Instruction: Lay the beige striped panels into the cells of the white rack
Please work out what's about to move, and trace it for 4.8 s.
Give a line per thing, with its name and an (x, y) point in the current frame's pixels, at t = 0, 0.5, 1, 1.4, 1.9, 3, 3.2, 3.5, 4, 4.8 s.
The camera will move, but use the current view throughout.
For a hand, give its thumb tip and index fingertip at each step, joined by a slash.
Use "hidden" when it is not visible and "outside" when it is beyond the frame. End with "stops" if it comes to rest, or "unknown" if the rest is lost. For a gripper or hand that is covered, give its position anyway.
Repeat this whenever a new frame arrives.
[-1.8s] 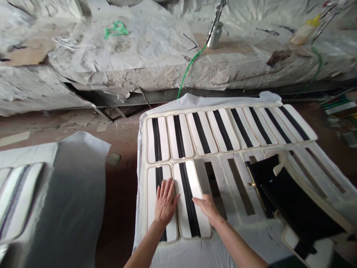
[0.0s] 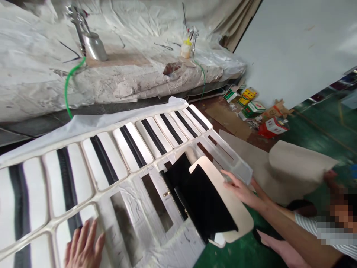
beige panel with black stripe: (216, 198) (183, 201) (96, 243) outside (104, 244) (120, 226) stops
beige panel with black stripe: (219, 240) (219, 240) (219, 240) (219, 240) (219, 240) (219, 240) (212, 207) (213, 207) (223, 211) (150, 218)
left hand: (98, 241)/(91, 223) (94, 244)/(85, 230) (88, 248)/(81, 233) unknown
right hand: (222, 184)/(218, 175) (193, 198)/(195, 202) (131, 233)/(149, 238) (104, 249)/(116, 255) (116, 230)/(123, 233) (165, 201)/(165, 196) (203, 195)/(205, 186) (218, 202)/(222, 201) (232, 200)/(230, 207) (131, 228)/(123, 222)

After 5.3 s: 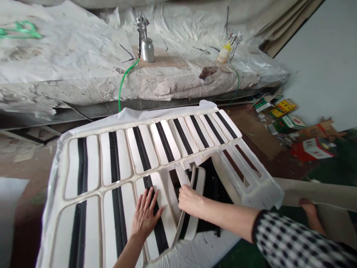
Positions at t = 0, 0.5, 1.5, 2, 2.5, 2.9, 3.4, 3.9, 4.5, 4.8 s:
beige panel with black stripe: (190, 205) (219, 194) (195, 205) (189, 200) (184, 196) stops
left hand: (162, 208)/(157, 192) (164, 197)/(158, 182) (163, 190)/(158, 176) (167, 197)/(165, 181) (170, 196)/(166, 179) (175, 194)/(173, 179) (186, 192)/(182, 175) (190, 192)/(183, 175) (188, 192)/(185, 176) (187, 193)/(184, 176)
right hand: (179, 209)/(182, 197) (228, 201)/(229, 204) (198, 206)/(196, 206) unknown

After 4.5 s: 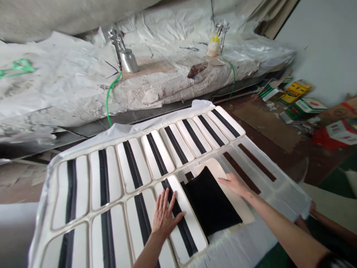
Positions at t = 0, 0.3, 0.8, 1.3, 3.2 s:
beige panel with black stripe: (219, 198) (221, 206) (226, 219) (240, 194) (204, 196)
left hand: (182, 212)/(175, 193) (180, 213)/(175, 193) (184, 200)/(177, 185) (185, 197)/(178, 183) (187, 194)/(183, 180)

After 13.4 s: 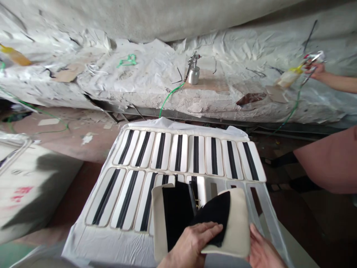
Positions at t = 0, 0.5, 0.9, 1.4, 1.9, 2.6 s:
beige panel with black stripe: (226, 222) (226, 255) (244, 240) (256, 229) (244, 222) (225, 208)
beige panel with black stripe: (170, 217) (170, 217) (173, 217) (171, 211) (171, 204) (171, 204)
left hand: (208, 253)/(224, 228) (215, 264)/(216, 256) (184, 223)/(187, 205) (195, 219)/(200, 204) (202, 210)/(204, 200) (205, 197)/(209, 189)

